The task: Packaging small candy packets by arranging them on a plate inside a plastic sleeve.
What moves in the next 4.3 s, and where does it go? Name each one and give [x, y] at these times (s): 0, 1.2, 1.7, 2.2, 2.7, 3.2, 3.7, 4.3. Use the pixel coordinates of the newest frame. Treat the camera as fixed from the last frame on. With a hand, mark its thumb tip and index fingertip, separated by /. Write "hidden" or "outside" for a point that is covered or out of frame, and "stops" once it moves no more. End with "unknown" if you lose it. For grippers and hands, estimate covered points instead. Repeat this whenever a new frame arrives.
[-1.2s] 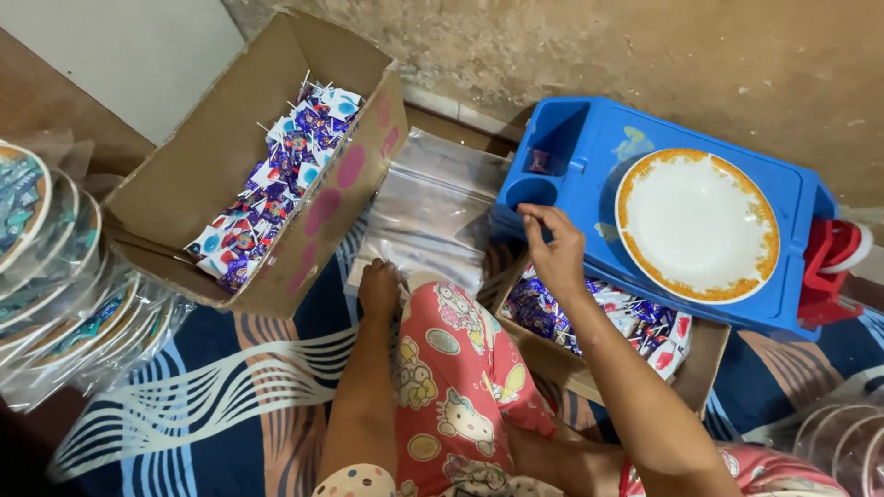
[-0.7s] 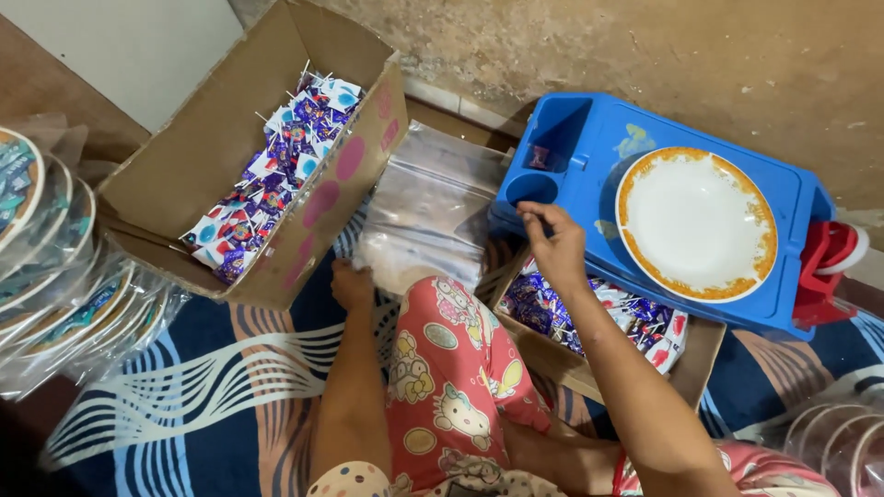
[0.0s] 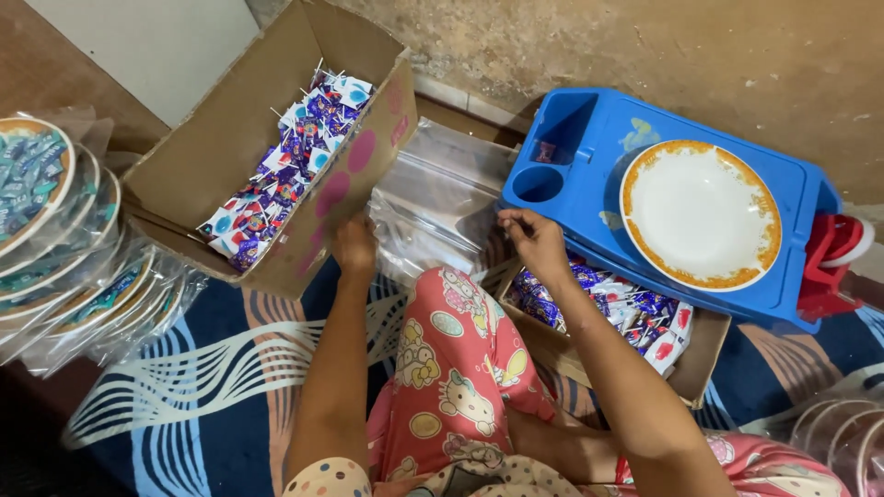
clear plastic sleeve: [442, 202] [432, 183] [512, 86] [740, 75] [713, 216] [721, 220] [773, 264] [733, 254]
left hand: [369, 231]/[369, 231] [424, 223]/[382, 214] [446, 115]/[420, 83] outside [598, 186]/[589, 157] [600, 186]/[594, 200] [663, 217]/[640, 227] [678, 243]/[652, 208]
right hand: [504, 223]/[496, 213] [468, 200]/[463, 200] [595, 66]/[600, 73] outside [744, 228]/[732, 229] [713, 265]/[737, 262] [649, 257]/[679, 234] [713, 247]/[711, 243]

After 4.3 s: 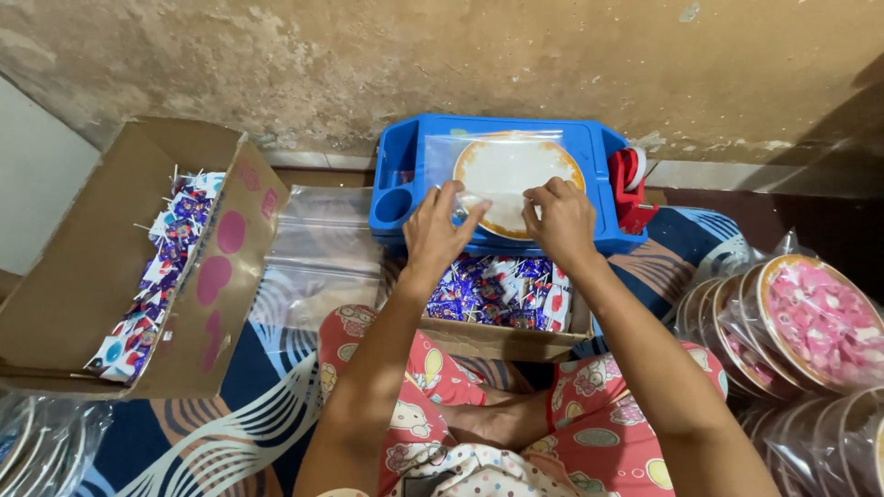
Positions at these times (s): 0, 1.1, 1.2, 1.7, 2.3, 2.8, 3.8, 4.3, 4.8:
clear plastic sleeve: [497, 197] [508, 195] [508, 196] [502, 194] [504, 194] [505, 190] [505, 192] [519, 146] [516, 141]
left hand: [488, 207]/[461, 189] [458, 212]/[445, 210] [458, 211]/[443, 211] [462, 214]/[438, 216] [490, 224]/[456, 203] [482, 237]/[463, 212] [440, 208]/[441, 201] [423, 110]/[425, 89] [444, 196]/[442, 186]
right hand: [532, 202]/[528, 200] [550, 212]/[526, 204] [550, 219]/[519, 201] [528, 225]/[529, 229] [529, 237]/[506, 231] [521, 229]/[505, 230] [540, 216]/[540, 208] [621, 140]/[611, 103] [569, 215]/[569, 195]

